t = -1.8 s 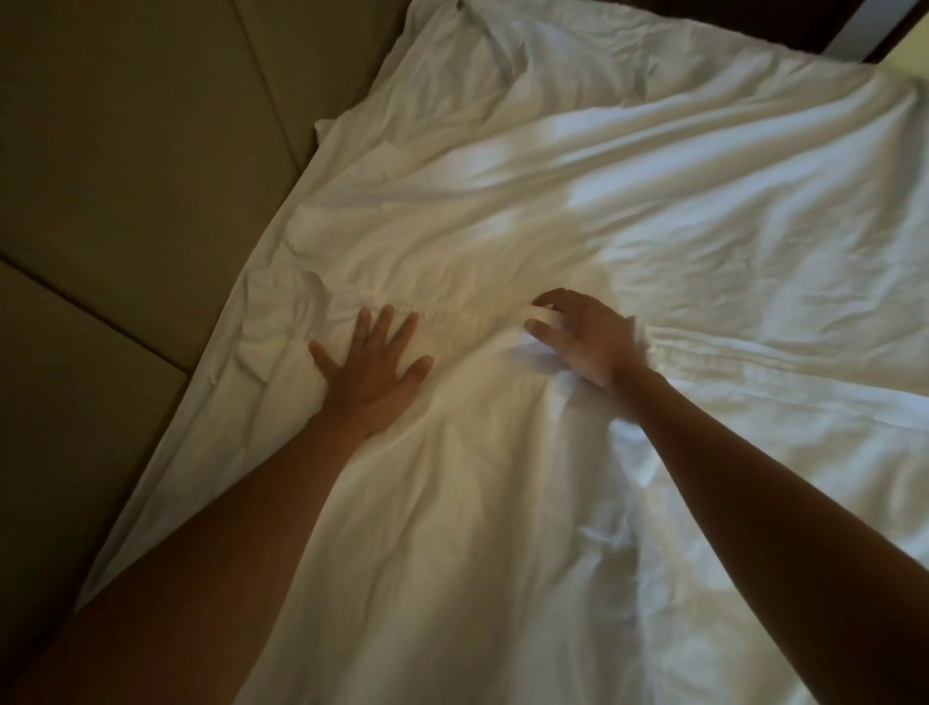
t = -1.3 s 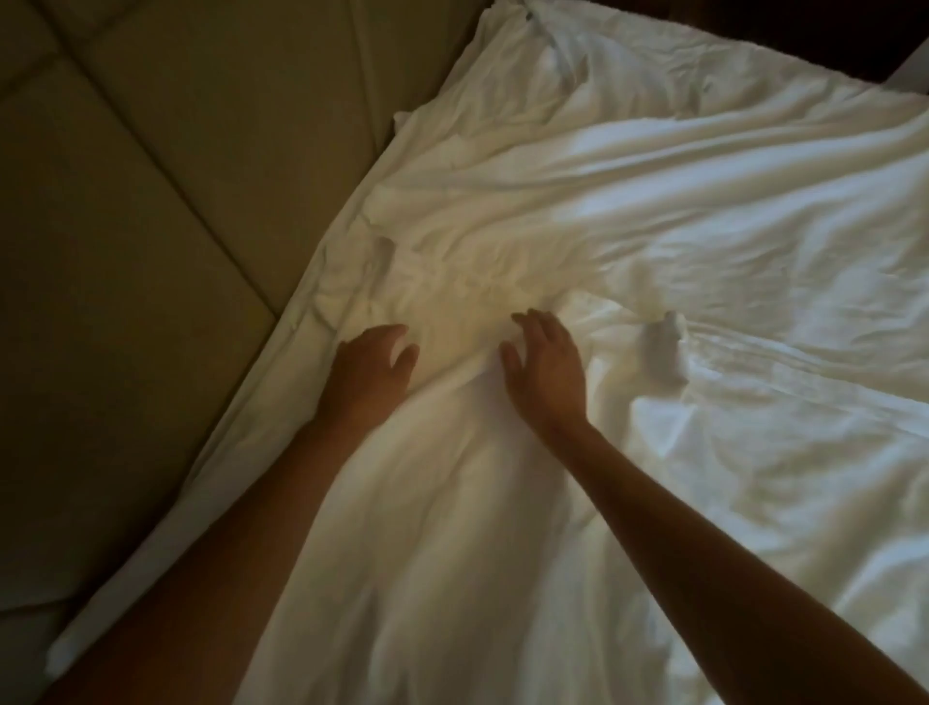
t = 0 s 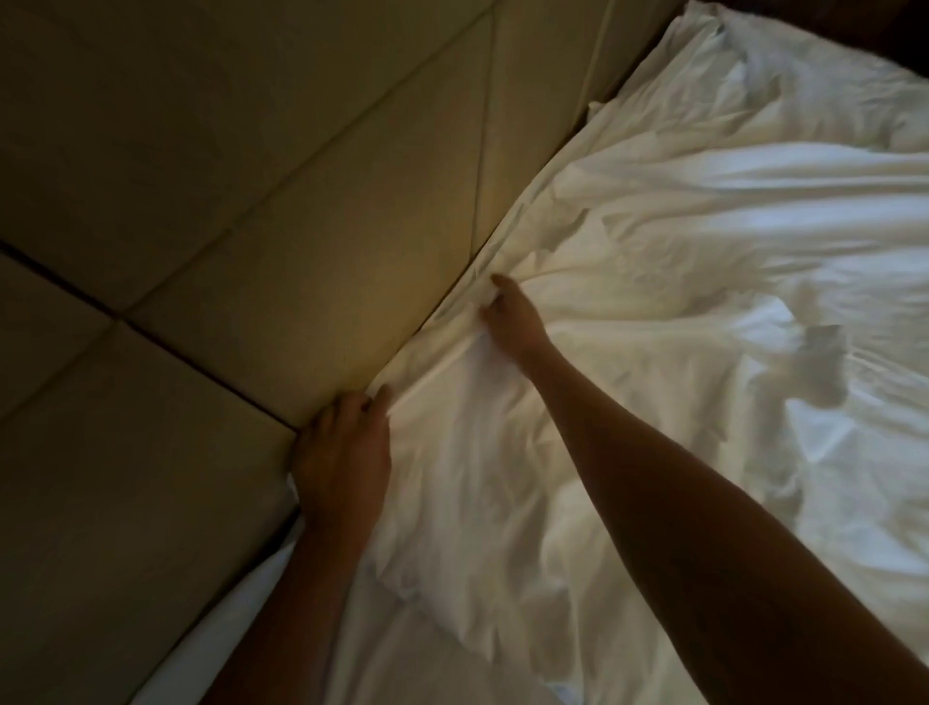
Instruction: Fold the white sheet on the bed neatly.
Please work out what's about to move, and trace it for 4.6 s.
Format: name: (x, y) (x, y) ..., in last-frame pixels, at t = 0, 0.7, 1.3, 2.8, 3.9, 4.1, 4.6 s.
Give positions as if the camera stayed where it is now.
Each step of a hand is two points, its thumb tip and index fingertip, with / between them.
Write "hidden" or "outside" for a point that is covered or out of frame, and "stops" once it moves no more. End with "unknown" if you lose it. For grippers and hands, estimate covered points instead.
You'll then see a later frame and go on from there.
white sheet: (711, 320) (822, 416) outside outside outside stops
left hand: (374, 415)/(373, 390) (558, 528)/(526, 487) outside outside unknown
right hand: (479, 311)/(494, 283) (698, 568)/(708, 536) outside outside unknown

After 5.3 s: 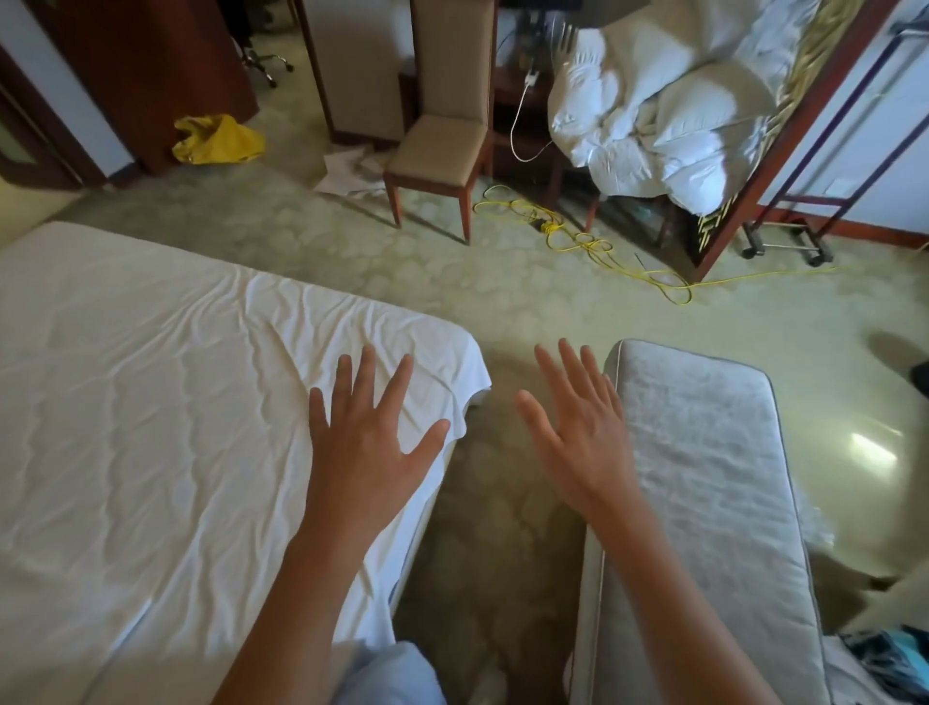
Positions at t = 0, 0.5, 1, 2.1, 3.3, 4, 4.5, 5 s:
left hand: (442, 419)/(405, 355) (508, 214)/(480, 191) (511, 99)/(493, 89) (343, 16)/(314, 17) outside outside outside outside
right hand: (526, 392)/(541, 341) (559, 203)/(568, 187) (551, 84)/(558, 84) outside/(342, 2) outside outside outside outside

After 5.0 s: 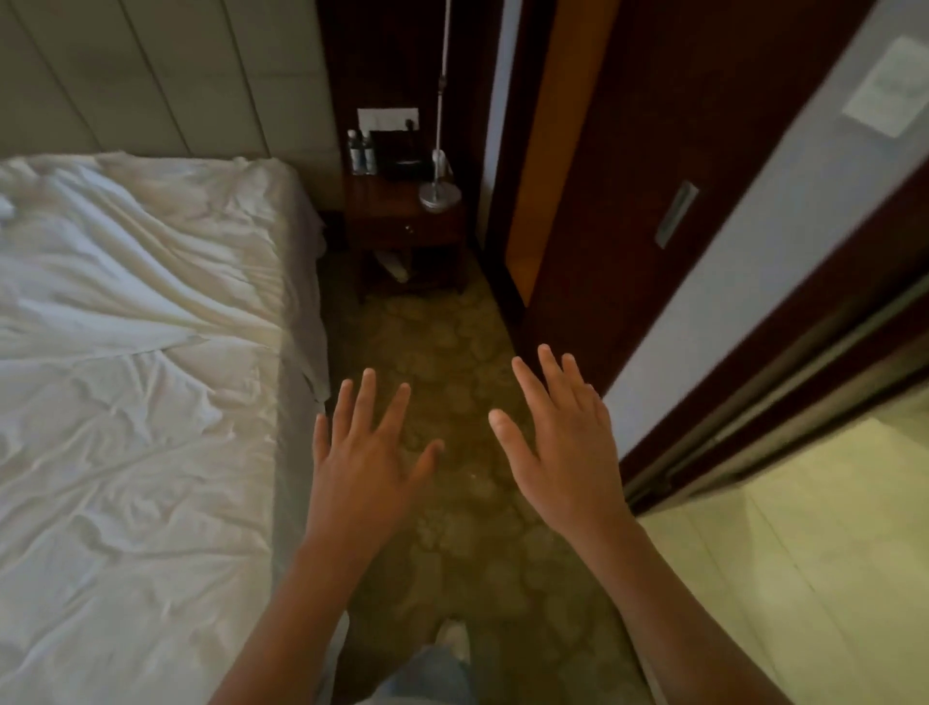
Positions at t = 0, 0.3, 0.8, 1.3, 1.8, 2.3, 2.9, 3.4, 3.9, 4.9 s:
white sheet: (116, 254) (116, 254) (116, 254) (116, 254) (116, 254) (116, 254) (116, 254) (116, 254) (249, 301) (270, 261)
left hand: (438, 437)/(402, 378) (417, 293)/(382, 264) (390, 178)/(350, 170) (329, 134)/(287, 139) (253, 112)/(214, 123) (268, 132)/(239, 156) (309, 269)/(298, 289) (302, 342)/(296, 363) (315, 348)/(313, 349) (358, 291)/(359, 292)
right hand: (497, 406)/(517, 351) (457, 256)/(466, 232) (410, 140)/(401, 133) (334, 104)/(320, 99) (262, 82)/(247, 83) (258, 105)/(235, 117) (296, 235)/(281, 240) (313, 317)/(299, 319) (312, 330)/(297, 331) (330, 297)/(338, 290)

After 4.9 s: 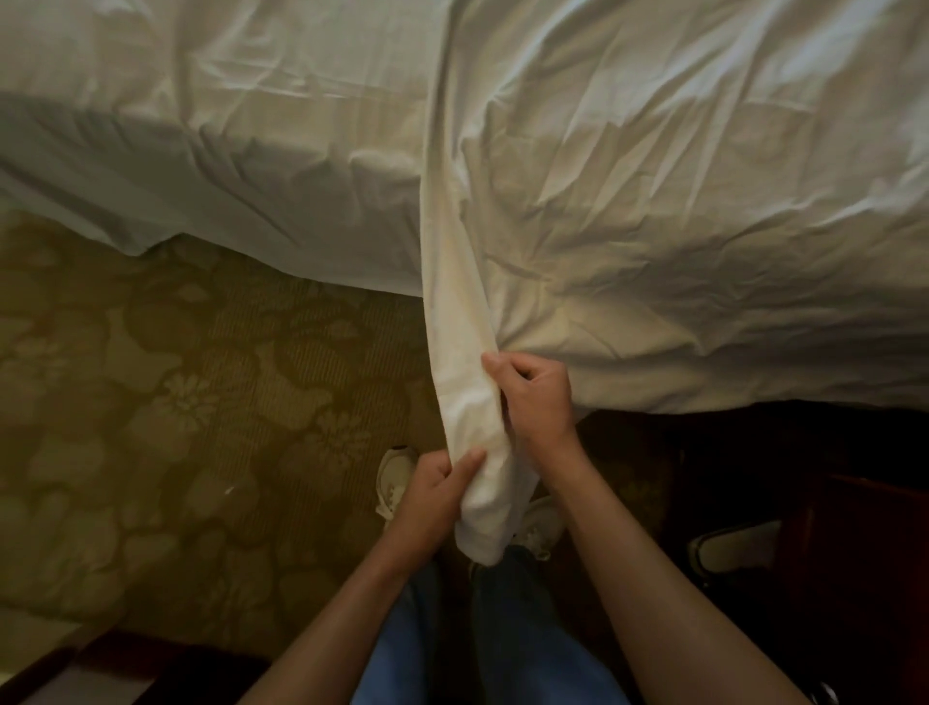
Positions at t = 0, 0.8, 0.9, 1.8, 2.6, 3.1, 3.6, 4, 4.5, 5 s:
white sheet: (653, 174) (833, 221) (847, 220) outside outside outside hidden hidden hidden hidden
left hand: (481, 447)/(495, 449) (538, 490)/(560, 478) (550, 489)/(552, 478) (612, 527)/(552, 510) (828, 561)/(882, 613) (903, 600)/(802, 545) outside outside outside unknown
right hand: (486, 353)/(490, 384) (637, 494)/(607, 507) (653, 503)/(647, 508) (861, 457)/(832, 446) (920, 583)/(846, 542) outside outside outside outside unknown

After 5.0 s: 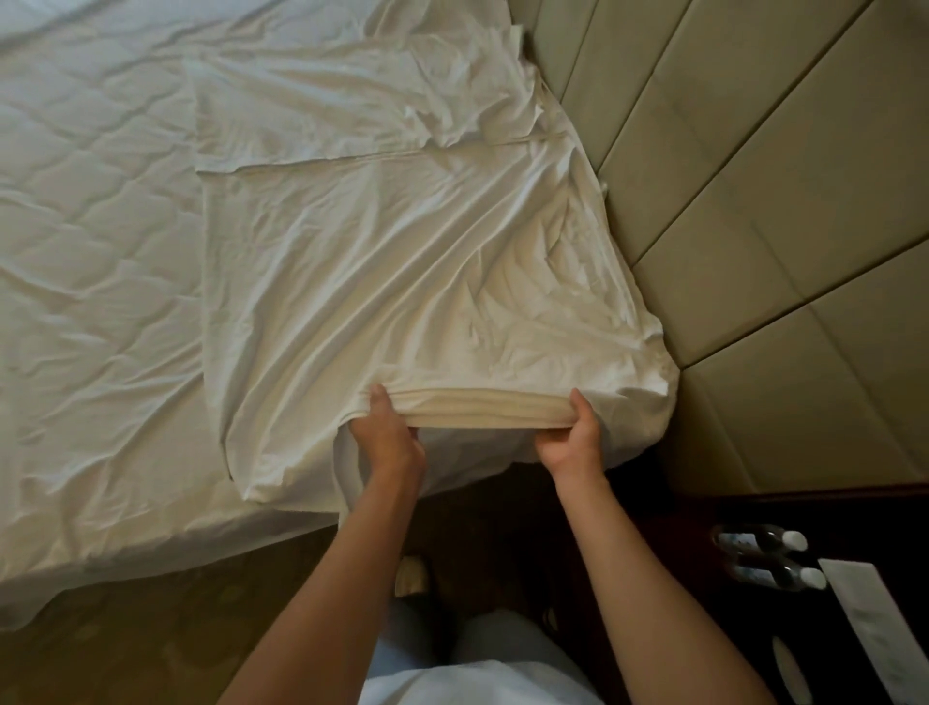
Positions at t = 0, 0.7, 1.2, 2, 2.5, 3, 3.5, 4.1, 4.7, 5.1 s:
white sheet: (414, 262) (417, 203) (409, 177) (397, 175) (400, 213) (401, 208) (395, 215) (395, 215) (398, 228) (393, 227)
left hand: (380, 384)/(374, 385) (355, 199)/(358, 207) (382, 143)/(377, 146) (378, 119)/(387, 128) (378, 174)/(390, 180) (384, 163)/(390, 168) (402, 169)/(409, 175) (483, 235)/(481, 242) (484, 256)/(499, 266) (486, 239)/(503, 248)
right hand: (562, 390)/(553, 387) (557, 173)/(561, 170) (512, 130)/(513, 134) (474, 113)/(474, 118) (453, 168)/(451, 175) (440, 153)/(440, 163) (438, 167)/(440, 163) (531, 254)/(540, 250) (526, 249)/(530, 249) (524, 275)/(528, 278)

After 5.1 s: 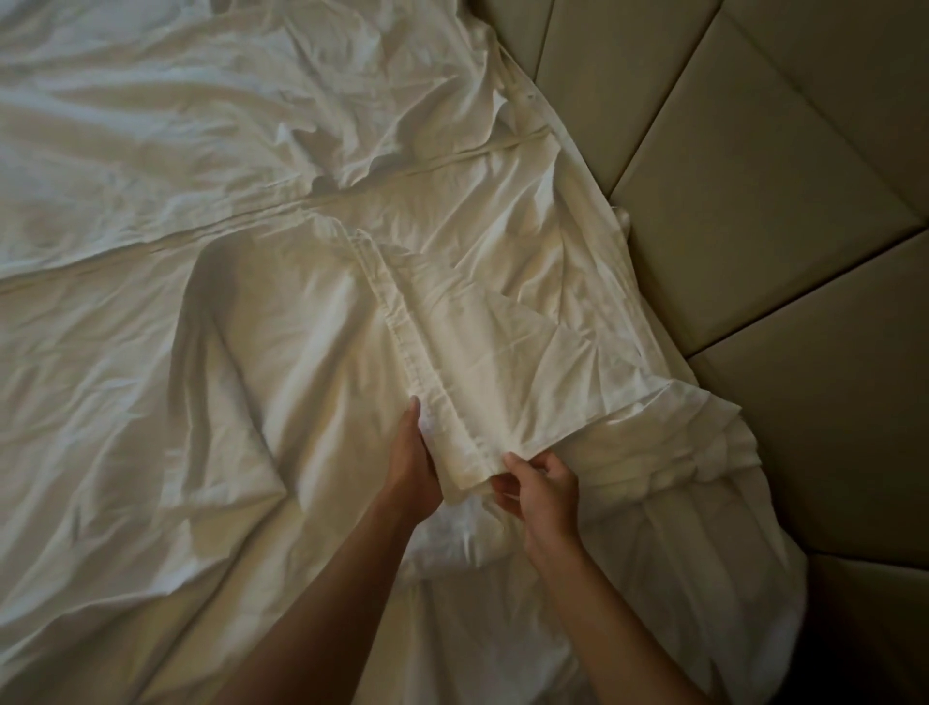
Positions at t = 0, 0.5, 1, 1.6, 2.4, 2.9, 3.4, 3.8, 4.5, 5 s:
white sheet: (305, 313) (307, 307) (310, 278) (326, 259) (340, 265) (335, 264) (337, 277) (337, 277) (337, 277) (327, 294)
left hand: (421, 398)/(459, 403) (464, 393)/(483, 393) (523, 280)/(528, 262) (541, 133)/(548, 135) (485, 178)/(474, 198) (477, 152)/(472, 168) (427, 176)/(416, 171) (338, 258)/(322, 255) (175, 522)/(192, 526) (20, 469)/(52, 462)
right hand: (505, 460)/(512, 470) (513, 425)/(483, 441) (589, 257)/(578, 253) (599, 139)/(590, 140) (562, 166)/(562, 142) (526, 154)/(531, 165) (488, 161)/(484, 149) (398, 229)/(396, 215) (202, 471)/(229, 463) (102, 464)/(79, 471)

